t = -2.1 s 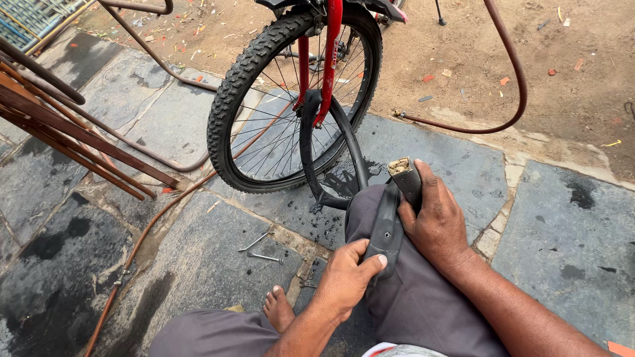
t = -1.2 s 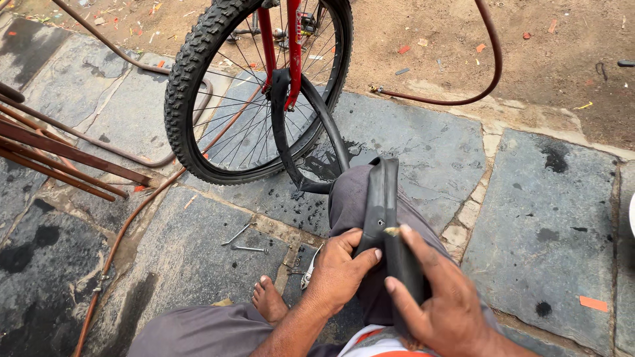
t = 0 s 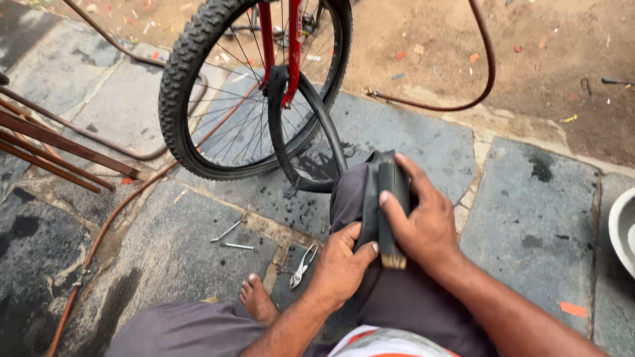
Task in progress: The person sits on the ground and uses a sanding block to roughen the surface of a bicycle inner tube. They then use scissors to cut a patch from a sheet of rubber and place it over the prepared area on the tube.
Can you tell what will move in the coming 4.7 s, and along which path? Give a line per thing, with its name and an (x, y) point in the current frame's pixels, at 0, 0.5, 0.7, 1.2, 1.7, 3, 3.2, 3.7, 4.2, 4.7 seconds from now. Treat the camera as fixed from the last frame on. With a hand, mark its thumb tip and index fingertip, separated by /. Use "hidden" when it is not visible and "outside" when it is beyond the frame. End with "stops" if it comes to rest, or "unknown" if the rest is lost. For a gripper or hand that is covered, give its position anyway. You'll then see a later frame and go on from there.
sandpaper-wrapped wooden block: (393, 210) (395, 205) (428, 179) (421, 181) (413, 182) (447, 197) (438, 207) (419, 203) (422, 213) (403, 171)
left hand: (380, 244)/(387, 237) (380, 245)/(385, 239) (376, 242)/(382, 236) (372, 243)/(379, 233) (370, 244)/(371, 241) (364, 241)/(366, 224) (366, 242)/(368, 233) (365, 240)/(367, 229) (368, 239)/(370, 232) (373, 241)/(369, 236)
right hand: (387, 199)/(402, 157) (390, 197)/(407, 155) (424, 164)/(453, 130) (422, 162)/(450, 130) (408, 163)/(433, 125) (460, 174)/(436, 150) (451, 186)/(415, 170) (409, 201)/(407, 180) (414, 217)/(442, 162) (398, 165)/(422, 127)

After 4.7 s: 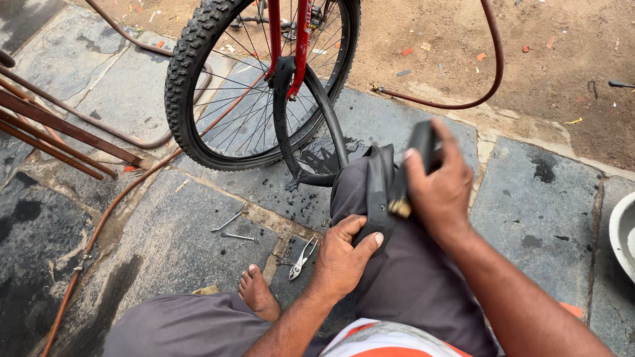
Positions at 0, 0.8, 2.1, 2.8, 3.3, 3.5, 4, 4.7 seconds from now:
black bicycle inner tube: (378, 186) (378, 169) (374, 184) (369, 188) (376, 179) (369, 189) (366, 201) (377, 183)
sandpaper-wrapped wooden block: (414, 167) (387, 236) (406, 223) (391, 189) (388, 254) (385, 171) (375, 177) (411, 194)
left hand: (380, 237)/(376, 232) (379, 231)/(379, 223) (371, 239)/(380, 219) (374, 245)/(384, 227) (370, 238)/(370, 226) (372, 235)/(368, 222) (372, 238)/(377, 225) (372, 234)/(370, 223)
right hand: (409, 160)/(435, 122) (378, 227)/(390, 178) (402, 215)/(422, 167) (389, 174)/(405, 135) (380, 252)/(391, 203) (382, 161)/(399, 121) (373, 165)/(388, 121) (404, 185)/(427, 139)

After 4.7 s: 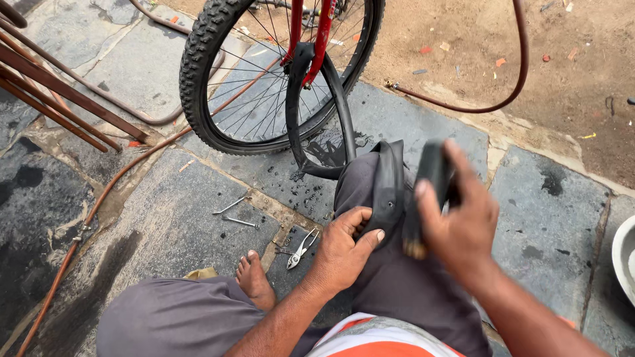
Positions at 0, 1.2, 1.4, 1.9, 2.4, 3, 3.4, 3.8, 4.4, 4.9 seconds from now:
black bicycle inner tube: (390, 182) (387, 184) (391, 184) (398, 184) (406, 233) (407, 193) (406, 206) (388, 246) (403, 213) (398, 200)
sandpaper-wrapped wooden block: (427, 196) (452, 198) (449, 202) (418, 175) (424, 168) (449, 161) (432, 152) (408, 197) (427, 160) (436, 156)
left hand: (381, 234)/(379, 223) (353, 225)/(355, 210) (358, 214)/(374, 213) (357, 219)/(392, 217) (357, 220)/(399, 219) (345, 219)/(392, 216) (357, 220)/(390, 212) (366, 223)/(392, 208) (357, 217)/(391, 206) (347, 212)/(389, 208)
right hand: (421, 186)/(448, 142) (449, 187)/(471, 152) (448, 191)/(472, 154) (419, 163)/(443, 125) (429, 154)/(455, 120) (452, 145)/(480, 116) (434, 143)/(459, 111) (411, 184)/(428, 147) (435, 145)/(461, 115) (443, 136)/(471, 109)

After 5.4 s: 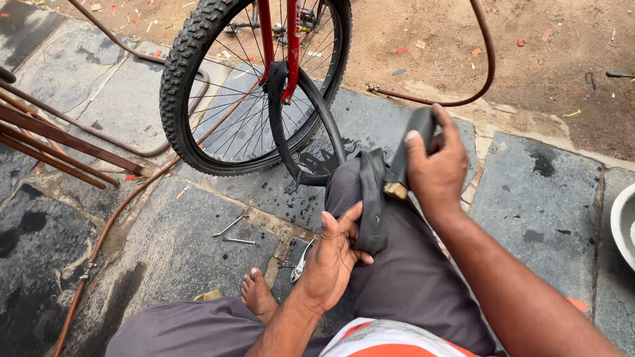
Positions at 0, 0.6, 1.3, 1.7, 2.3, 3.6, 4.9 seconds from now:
black bicycle inner tube: (372, 196) (369, 187) (372, 167) (367, 182) (365, 182) (357, 197) (362, 190)
sandpaper-wrapped wooden block: (410, 152) (391, 226) (379, 233) (384, 257) (374, 255) (380, 160) (414, 191)
left hand: (321, 216)/(365, 208) (323, 216)/(365, 201) (322, 224)/(371, 219) (310, 220)/(363, 214) (317, 215)/(366, 210) (316, 213)/(363, 212) (352, 228)/(338, 211)
right hand: (413, 136)/(438, 106) (394, 210)/(409, 165) (374, 228)/(384, 184) (380, 254)/(388, 207) (372, 243)/(381, 197) (383, 145)/(400, 114) (421, 184)/(410, 144)

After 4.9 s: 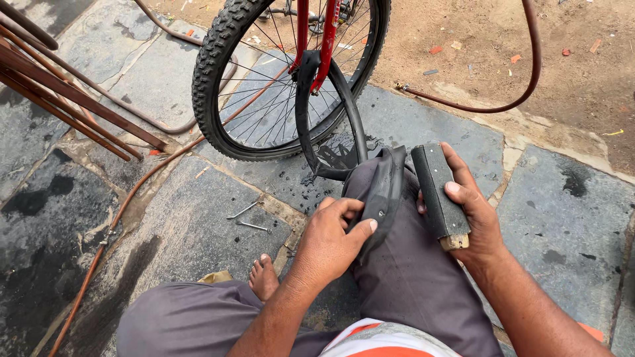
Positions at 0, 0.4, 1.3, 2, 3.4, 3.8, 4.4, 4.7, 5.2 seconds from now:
black bicycle inner tube: (386, 189) (389, 191) (391, 192) (392, 190) (391, 190) (391, 185) (386, 191) (388, 188) (357, 224)
sandpaper-wrapped wooden block: (440, 195) (440, 197) (438, 192) (396, 278) (411, 248) (387, 254) (382, 273) (437, 221) (370, 189)
left hand: (373, 226)/(359, 208) (364, 218)/(367, 207) (370, 220)/(379, 215) (370, 217)/(381, 217) (370, 215)/(378, 223) (370, 213)/(378, 224) (363, 214)/(372, 220) (362, 228)/(373, 220) (347, 223)/(370, 218)
right hand: (450, 189)/(440, 147) (450, 190)/(445, 149) (430, 180)/(459, 138) (390, 274)/(407, 224) (404, 239)/(426, 193) (375, 254)/(394, 209) (372, 280)/(382, 232) (429, 225)/(450, 176) (366, 171)/(378, 126)

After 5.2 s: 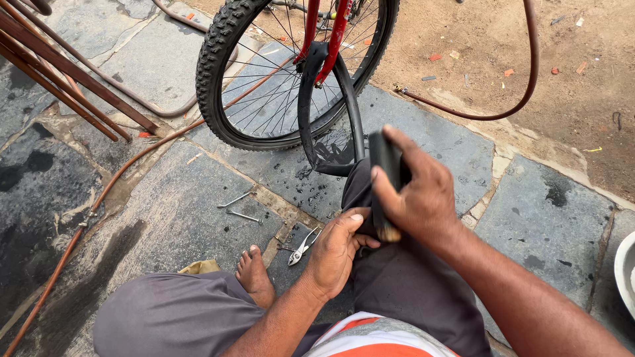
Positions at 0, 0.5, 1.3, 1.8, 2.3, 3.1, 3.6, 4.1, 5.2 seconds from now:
black bicycle inner tube: (365, 220) (396, 157) (383, 189) (383, 188) (377, 188) (387, 175) (385, 186) stops
sandpaper-wrapped wooden block: (385, 184) (380, 210) (430, 151) (419, 148) (405, 158) (399, 247) (410, 231) (418, 204) (419, 201)
left hand: (355, 218)/(377, 214) (353, 213)/(374, 207) (341, 205)/(376, 210) (341, 201)/(382, 207) (347, 202)/(385, 207) (338, 197)/(386, 203) (339, 197)/(384, 205) (338, 197)/(385, 203) (345, 197)/(386, 202)
right hand: (382, 166)/(398, 121) (372, 209)/(383, 162) (430, 133)/(460, 95) (419, 137)/(445, 102) (407, 141)/(427, 108) (397, 224)/(413, 178) (411, 218)/(428, 177) (419, 191)/(440, 153) (422, 189)/(442, 152)

